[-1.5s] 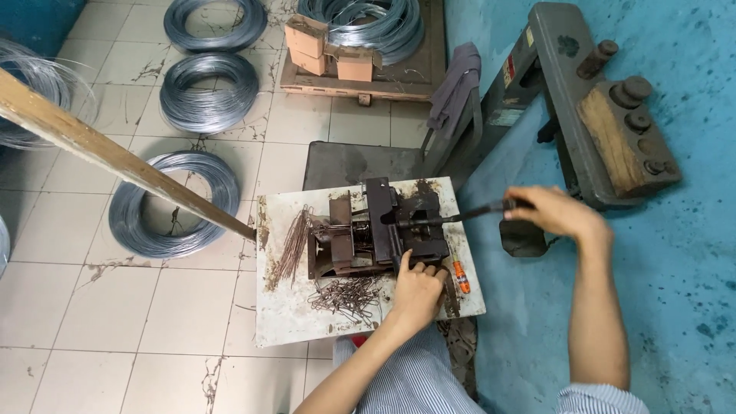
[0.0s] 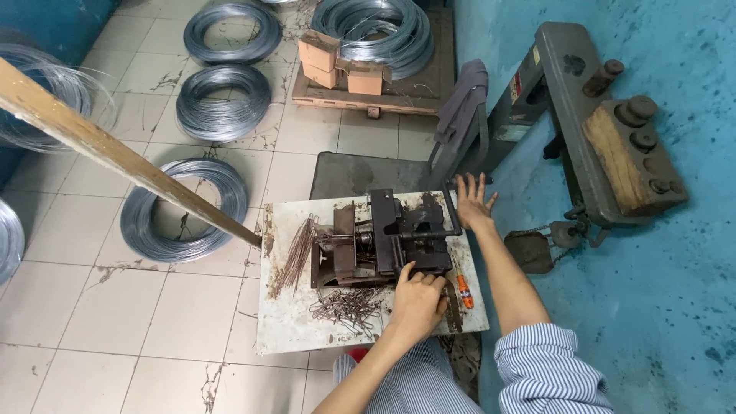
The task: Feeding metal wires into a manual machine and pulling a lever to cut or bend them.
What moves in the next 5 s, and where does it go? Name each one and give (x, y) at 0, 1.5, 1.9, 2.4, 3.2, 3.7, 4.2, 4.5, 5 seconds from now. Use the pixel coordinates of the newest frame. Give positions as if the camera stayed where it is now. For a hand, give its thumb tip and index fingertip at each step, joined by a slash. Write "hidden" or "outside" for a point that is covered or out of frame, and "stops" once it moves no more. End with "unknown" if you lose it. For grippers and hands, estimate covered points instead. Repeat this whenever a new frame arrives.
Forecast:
black metal crank handle: (452, 209) (481, 239) (472, 206) (459, 197) (456, 242) (462, 271) (481, 253) (467, 271) (455, 255)
right hand: (473, 218)/(461, 178) (522, 251)/(520, 236) (496, 187)/(505, 164) (467, 190)/(479, 153) (463, 278)/(456, 245) (480, 312)/(477, 298) (514, 279)/(513, 259) (499, 318)/(495, 305) (454, 278)/(464, 254)

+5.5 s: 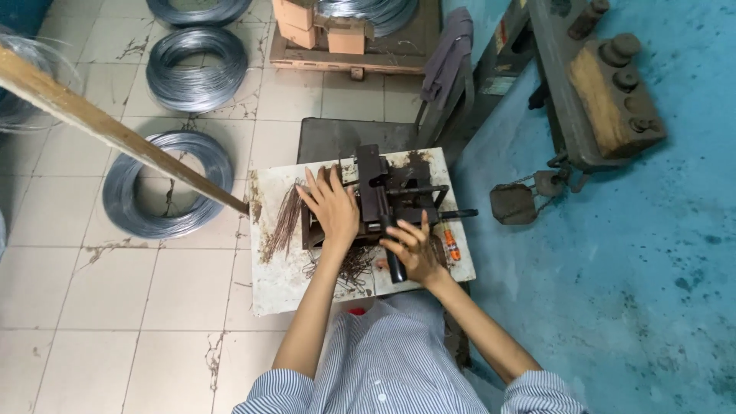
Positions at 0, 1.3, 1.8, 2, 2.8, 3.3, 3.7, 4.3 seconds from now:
black metal crank handle: (439, 202) (439, 202) (467, 208) (464, 215) (448, 199) stops
black hinged lever with metal plate: (381, 204) (350, 90) stops
left hand: (348, 187)/(333, 168) (343, 193)/(335, 173) (344, 192)/(334, 173) (343, 192)/(334, 173) (312, 205)/(308, 195) (314, 210)/(308, 202) (314, 213)/(310, 202) (317, 217)/(310, 200)
right hand: (376, 259)/(381, 239) (399, 132)/(404, 133) (433, 178)/(425, 189) (442, 181)/(435, 194) (404, 180)/(405, 180) (349, 206)/(352, 200) (351, 199)/(353, 199) (347, 206)/(347, 195)

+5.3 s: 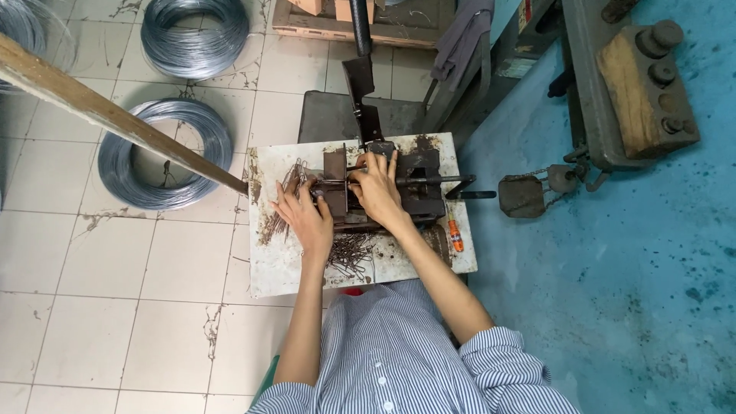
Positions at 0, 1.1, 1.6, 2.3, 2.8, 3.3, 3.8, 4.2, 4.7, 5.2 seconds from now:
right hand: (349, 189)/(353, 182) (354, 186)/(356, 185) (356, 187)/(356, 186) (352, 190)/(356, 180) (351, 190)/(353, 182) (352, 188)/(354, 181) (482, 169)/(479, 170) (386, 184)/(387, 181) (362, 189)/(363, 185) (364, 197)/(361, 183)

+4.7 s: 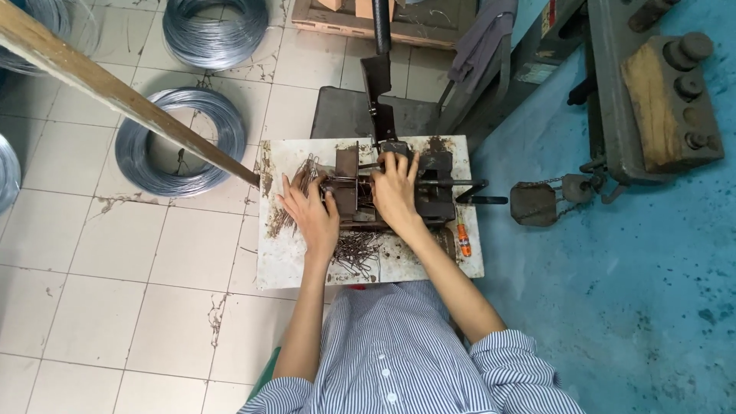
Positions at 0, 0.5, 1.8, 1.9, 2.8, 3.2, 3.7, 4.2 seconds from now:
left hand: (328, 195)/(323, 182) (331, 196)/(325, 181) (297, 236)/(285, 225) (300, 228)/(291, 222) (303, 207)/(300, 207) (308, 200)/(306, 198) (295, 197)/(290, 193) (291, 184)/(284, 185)
right hand: (373, 188)/(374, 184) (374, 196)/(372, 182) (317, 252)/(309, 227) (315, 256)/(306, 229) (322, 254)/(309, 234) (319, 251)/(309, 231) (312, 241)/(314, 215) (314, 245)/(312, 220)

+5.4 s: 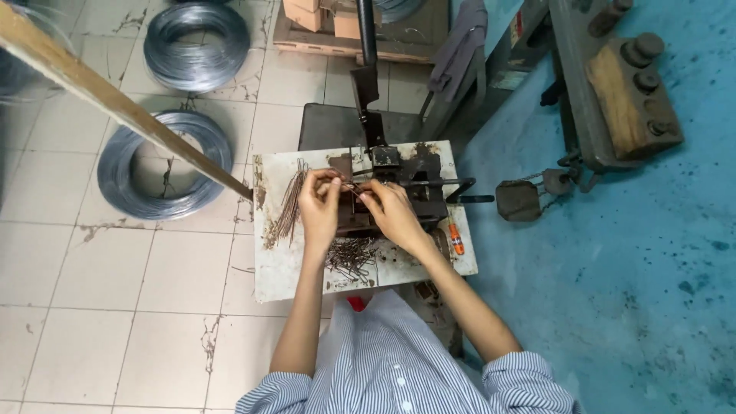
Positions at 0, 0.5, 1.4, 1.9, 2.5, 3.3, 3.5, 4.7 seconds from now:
thin copper-colored wire piece: (350, 185) (362, 186) (371, 189) (371, 183) (363, 182) stops
left hand: (337, 179)/(335, 173) (350, 177)/(359, 176) (354, 184)/(357, 174) (354, 201)/(338, 178) (358, 203)/(333, 177) (355, 203)/(349, 182) stops
right hand: (361, 196)/(356, 191) (372, 199)/(368, 191) (389, 200)/(385, 195) (396, 185)/(395, 182) (383, 185)/(379, 181) (386, 187)/(389, 184) (384, 186)/(385, 181) (361, 223)/(362, 220)

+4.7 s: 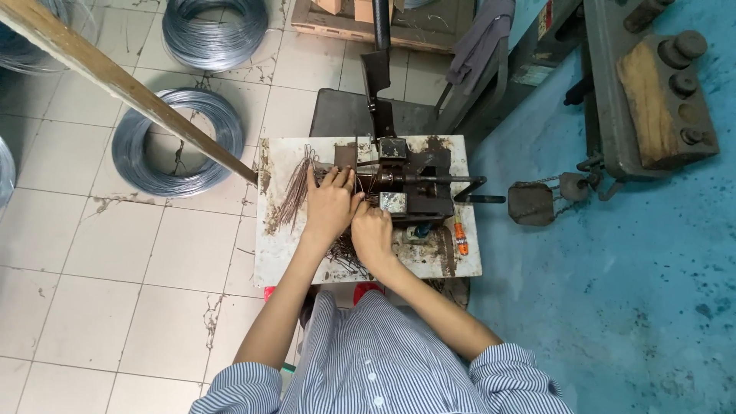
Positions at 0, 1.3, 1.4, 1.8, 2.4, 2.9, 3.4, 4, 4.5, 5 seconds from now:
black metal crank handle: (469, 190) (476, 190) (470, 190) (469, 193) (475, 183) (467, 135) (468, 184) (469, 188) stops
black hinged lever with metal plate: (378, 61) (378, 61) (378, 61) (378, 61) (378, 61) (378, 61) (378, 61) (380, 55) (406, 124) (399, 193)
left hand: (361, 194)/(355, 175) (361, 202)/(366, 178) (360, 201)/(364, 177) (366, 199)/(356, 164) (365, 202)/(355, 168) (364, 201)/(355, 166) (364, 190)/(355, 164) (399, 14)/outside (448, 103)/(425, 117) (430, 259)/(421, 259)
right hand: (363, 217)/(364, 214) (477, 169)/(485, 176) (471, 170)/(479, 177) (466, 173)/(467, 178) (458, 170)/(462, 178) (461, 161)/(466, 153) (466, 162)/(465, 178) (456, 166)/(466, 155) (455, 167)/(456, 163) (455, 169)/(454, 166)

